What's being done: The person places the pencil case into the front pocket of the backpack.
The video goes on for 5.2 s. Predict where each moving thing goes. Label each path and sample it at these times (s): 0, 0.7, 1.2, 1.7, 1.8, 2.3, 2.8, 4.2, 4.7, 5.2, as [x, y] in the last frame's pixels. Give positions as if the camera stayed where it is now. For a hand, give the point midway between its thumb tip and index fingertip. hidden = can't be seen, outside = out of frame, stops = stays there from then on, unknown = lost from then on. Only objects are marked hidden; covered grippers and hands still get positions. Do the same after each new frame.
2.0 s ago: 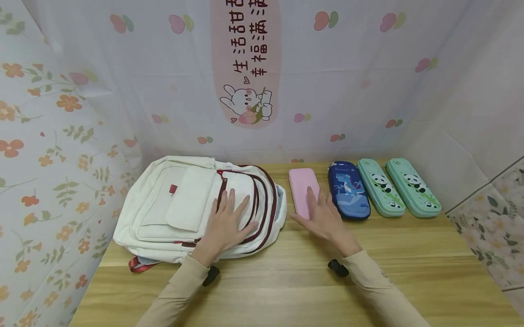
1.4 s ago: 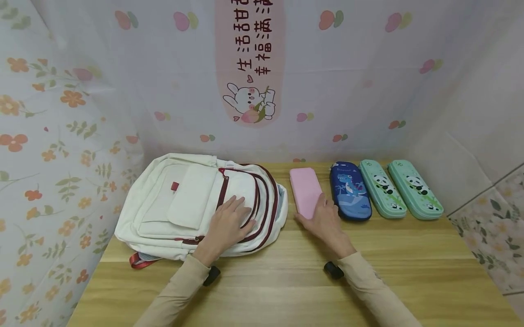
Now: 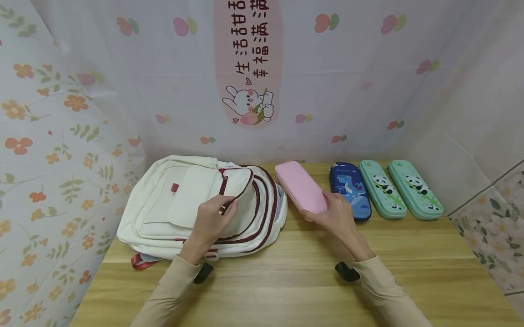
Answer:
pink pencil case: [301, 188] [269, 201] [248, 211] [237, 212] [235, 212] [231, 213] [227, 216] stops
left hand: [238, 201] [217, 194] [202, 194] [191, 197] [189, 198] [187, 200] [189, 204] [190, 208] stops
right hand: [316, 202] [288, 210] [268, 215] [251, 212] [249, 212] [242, 212] [234, 217] [263, 201] [285, 197] [307, 196]

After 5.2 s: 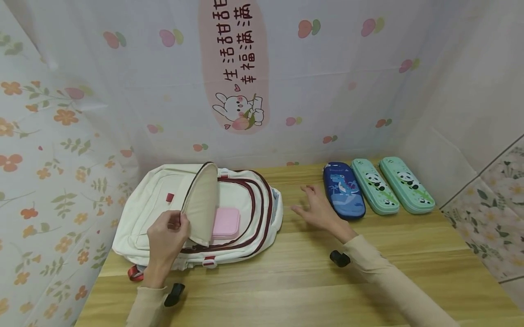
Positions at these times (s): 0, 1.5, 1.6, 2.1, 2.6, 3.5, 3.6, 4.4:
dark blue pencil case: [344, 190] [343, 189] [343, 189] [345, 188] [342, 187] [307, 181] [304, 180] [270, 185]
right hand: [301, 197] [351, 205] [352, 206] [356, 206] [355, 202] [324, 194] [321, 193] [289, 196]

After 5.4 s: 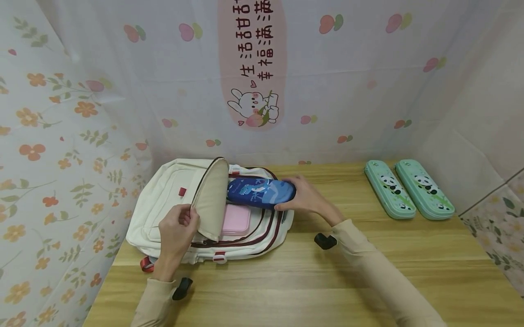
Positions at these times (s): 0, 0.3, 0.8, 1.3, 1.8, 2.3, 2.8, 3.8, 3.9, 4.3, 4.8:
dark blue pencil case: [260, 192] [259, 190] [253, 187] [249, 188] [245, 189] [241, 191] [238, 192] [244, 193] stops
left hand: [195, 209] [195, 210] [195, 209] [197, 209] [201, 207] [206, 208] [206, 209] [209, 211] stops
right hand: [281, 193] [282, 189] [276, 185] [267, 186] [259, 187] [250, 190] [246, 192] [266, 186] [271, 184] [290, 180] [324, 175]

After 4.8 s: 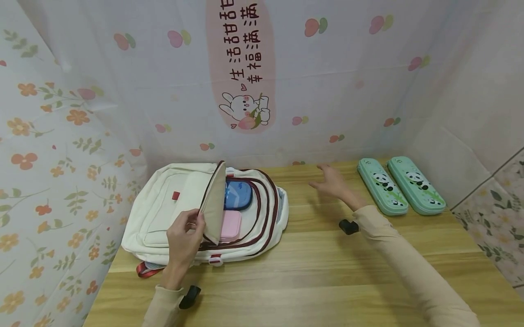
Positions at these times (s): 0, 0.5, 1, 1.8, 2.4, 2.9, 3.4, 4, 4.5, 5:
green panda pencil case: [383, 186] [383, 186] [383, 186] [381, 185] [381, 185] [382, 184] [378, 182] [364, 180] [341, 179] [314, 181]
right hand: [317, 174] [343, 175] [366, 186] [393, 198] [394, 205] [398, 204] [394, 201] [383, 197] [361, 193] [338, 194]

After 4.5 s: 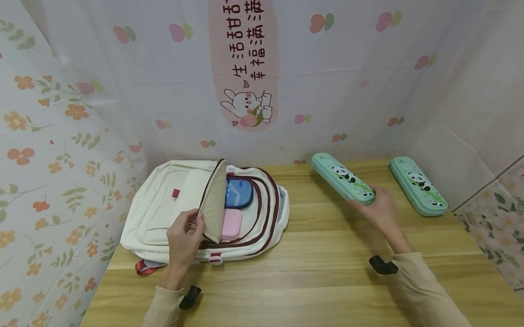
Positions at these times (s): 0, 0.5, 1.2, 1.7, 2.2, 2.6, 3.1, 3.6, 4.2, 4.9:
green panda pencil case: [343, 179] [316, 181] [284, 198] [270, 208] [260, 209] [252, 209] [246, 208] [236, 209] [232, 211] [233, 212]
left hand: [202, 215] [202, 215] [202, 215] [201, 213] [203, 204] [207, 196] [211, 193] [212, 194] [214, 194] [216, 199]
right hand: [363, 194] [340, 194] [312, 207] [302, 211] [293, 210] [287, 210] [279, 208] [260, 210] [248, 211] [248, 213]

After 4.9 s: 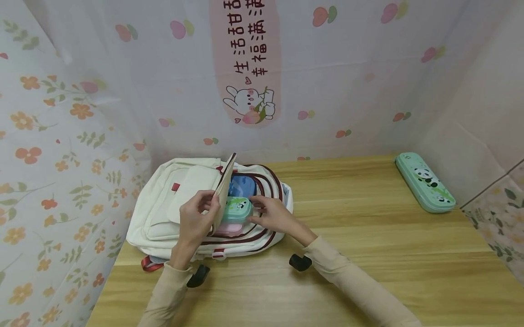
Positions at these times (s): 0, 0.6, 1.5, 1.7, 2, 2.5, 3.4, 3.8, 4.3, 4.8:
left hand: [219, 196] [217, 204] [215, 208] [216, 208] stops
right hand: [251, 210] [273, 200] [329, 185] [345, 182] [364, 181] [409, 180] [443, 198] [445, 201] [447, 203] [441, 203]

